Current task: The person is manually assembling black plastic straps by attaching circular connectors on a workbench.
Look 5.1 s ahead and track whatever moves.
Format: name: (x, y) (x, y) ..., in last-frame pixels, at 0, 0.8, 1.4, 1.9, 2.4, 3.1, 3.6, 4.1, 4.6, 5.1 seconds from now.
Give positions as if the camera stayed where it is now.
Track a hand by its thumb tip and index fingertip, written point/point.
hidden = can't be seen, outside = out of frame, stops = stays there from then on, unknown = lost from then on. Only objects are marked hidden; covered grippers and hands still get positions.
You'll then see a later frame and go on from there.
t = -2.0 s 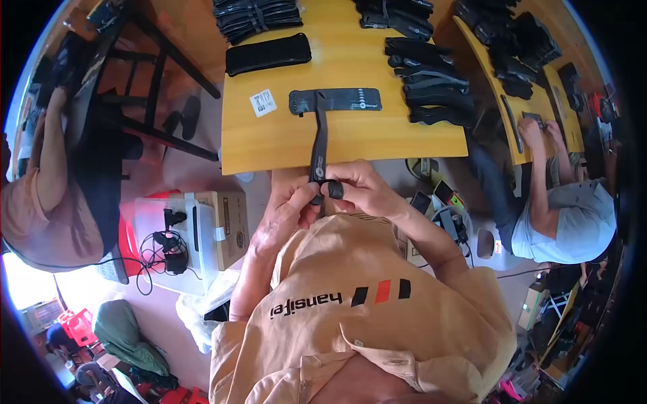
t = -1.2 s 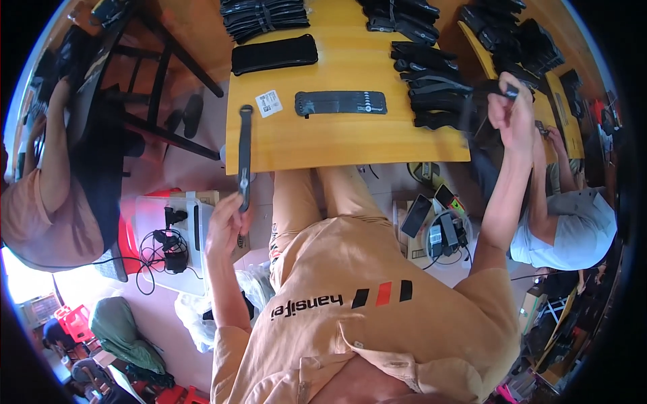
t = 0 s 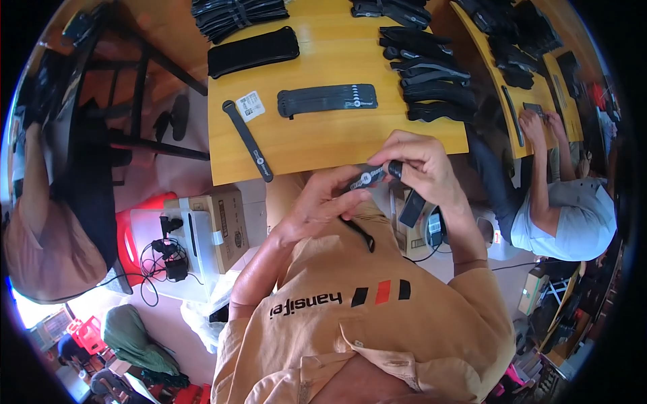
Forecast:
black strap with white logo: (346, 194) (333, 118) (333, 112) (332, 111) (332, 111) (332, 111) (333, 112) (332, 112) (332, 110) (337, 107)
left hand: (369, 196)/(373, 183) (288, 124)/(290, 120) (285, 118)/(283, 116) (285, 117)/(282, 117) (286, 115)/(283, 115) (283, 114)/(280, 116) (282, 115)/(280, 116) (282, 115)/(280, 116) (282, 113)/(277, 114) (297, 110)/(284, 95)
right hand: (398, 168)/(375, 160) (385, 118)/(381, 110) (383, 114)/(380, 106) (384, 111)/(383, 106) (383, 113)/(383, 106) (382, 114)/(382, 108) (383, 113)/(382, 107) (381, 111)/(382, 107) (381, 109)/(382, 104) (396, 110)/(391, 99)

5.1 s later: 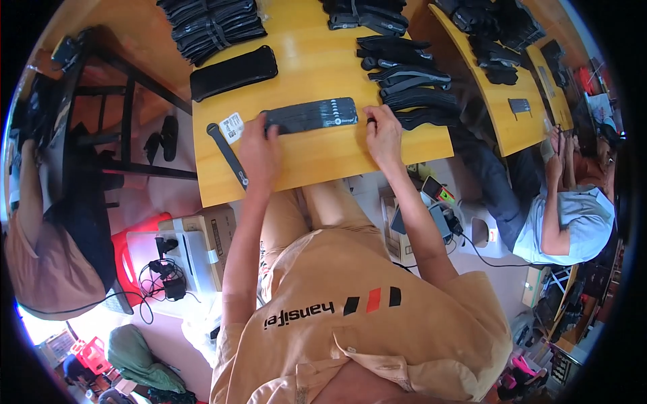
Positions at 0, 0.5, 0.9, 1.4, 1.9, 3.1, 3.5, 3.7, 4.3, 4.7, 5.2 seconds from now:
black strap with white logo: (229, 156) (229, 156) (229, 156) (229, 156) (239, 158) (242, 157) (228, 177) (242, 175) (226, 169) (230, 164) (231, 165)
left hand: (277, 130)/(262, 116) (336, 139)/(317, 105) (310, 137)/(282, 107) (218, 165)/(204, 153) (241, 212)/(250, 206) (281, 201)/(276, 186) (287, 203)/(279, 188) (275, 200)/(275, 188) (273, 200)/(269, 188) (277, 198)/(271, 187) (276, 196)/(272, 189)
right hand: (375, 121)/(369, 111) (344, 132)/(345, 102) (343, 129)/(346, 100) (343, 138)/(341, 111) (271, 195)/(252, 183) (308, 213)/(295, 206) (303, 216)/(297, 205) (309, 207)/(302, 199) (304, 206)/(292, 202) (303, 207)/(292, 200) (300, 210)/(290, 204)

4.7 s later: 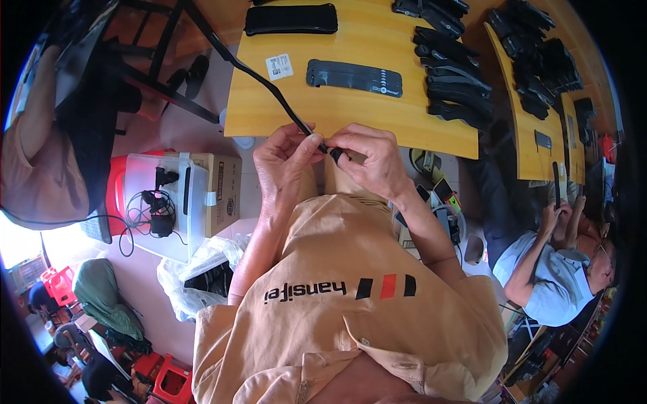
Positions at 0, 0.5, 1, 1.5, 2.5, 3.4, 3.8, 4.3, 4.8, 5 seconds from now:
black strap with white logo: (275, 91) (274, 93) (280, 91) (300, 83) (274, 105) (295, 102) (310, 94) (313, 103) (312, 115) (274, 139)
left hand: (316, 135)/(312, 124) (314, 134)/(310, 128) (316, 140)/(312, 136) (311, 142)/(313, 140) (304, 143)/(308, 160) (306, 149)/(304, 171) (311, 144)/(308, 170) (304, 147)/(300, 175) (301, 155)/(291, 181) (268, 144)/(259, 172)
right hand: (339, 152)/(331, 142) (334, 157)/(327, 146) (331, 148)/(328, 136) (320, 151)/(321, 139) (317, 146)/(310, 145) (317, 157)/(318, 163) (329, 148)/(327, 163) (333, 144)/(335, 168) (320, 157)/(324, 174) (358, 125)/(356, 144)

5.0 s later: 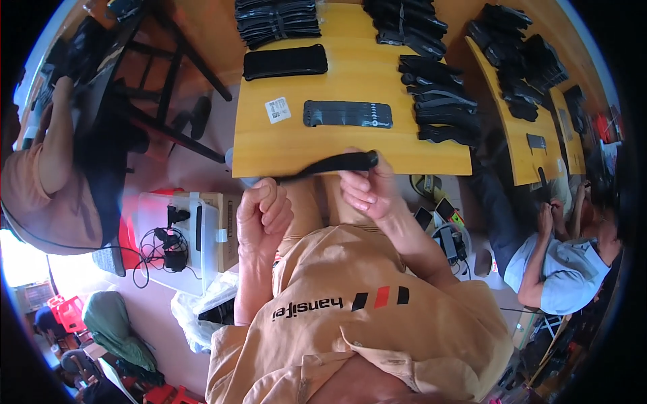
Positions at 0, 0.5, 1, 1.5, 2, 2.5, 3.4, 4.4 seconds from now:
black strap with white logo: (278, 180) (307, 150) (249, 179) (198, 142) (272, 142) (264, 134) stops
black strap with white logo: hidden hidden (340, 143) (431, 124) (401, 110) (380, 102) (380, 95) (334, 161)
left hand: (273, 185)/(267, 210) (307, 188)/(307, 203) (201, 187)/(199, 209) (199, 179)/(207, 191) (275, 170)/(291, 184) (256, 171)/(264, 175) (373, 143)/(360, 109) (331, 154)/(341, 150)
right hand: (350, 161)/(349, 179) (318, 192)/(314, 204) (420, 121)/(403, 129) (499, 134)/(483, 141) (449, 148)/(442, 145) (449, 137)/(438, 126) (388, 129)/(392, 128) (370, 169)/(364, 159)

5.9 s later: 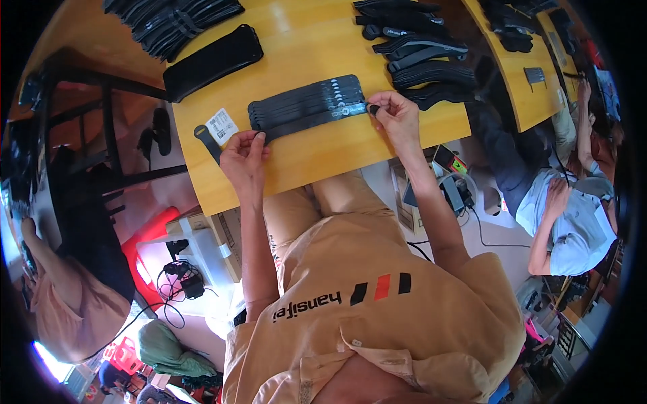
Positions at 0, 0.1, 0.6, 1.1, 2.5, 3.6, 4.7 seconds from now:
left hand: (259, 133)/(258, 134) (258, 133)/(257, 133) (257, 131)/(257, 133) (256, 131)/(254, 134) (256, 129)/(254, 133) (266, 125)/(254, 115) (247, 168)/(234, 164)
right hand: (372, 107)/(368, 99) (372, 107)/(368, 99) (372, 109)/(369, 102) (370, 110)/(368, 103) (366, 106)/(369, 101) (375, 100)/(371, 88) (367, 107)/(356, 89)

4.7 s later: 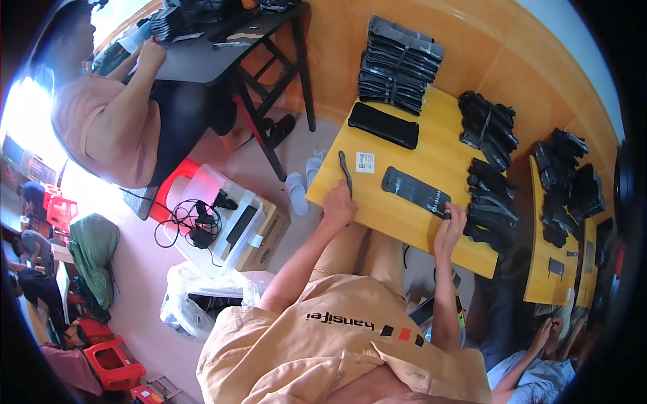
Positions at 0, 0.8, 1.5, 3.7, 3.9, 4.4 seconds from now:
black strap with white logo: (347, 176) (372, 194) (370, 182) (377, 187) (378, 187) (383, 181)
left hand: (350, 199)/(346, 190) (394, 221)/(398, 219) (386, 216)/(393, 212) (390, 231)/(378, 243) (387, 229)/(379, 240) (389, 220)/(384, 234)
right hand: (446, 219)/(448, 204) (397, 236)/(398, 223) (407, 239)/(402, 227) (394, 243)/(392, 234) (391, 240)/(390, 232) (398, 233)/(395, 224)

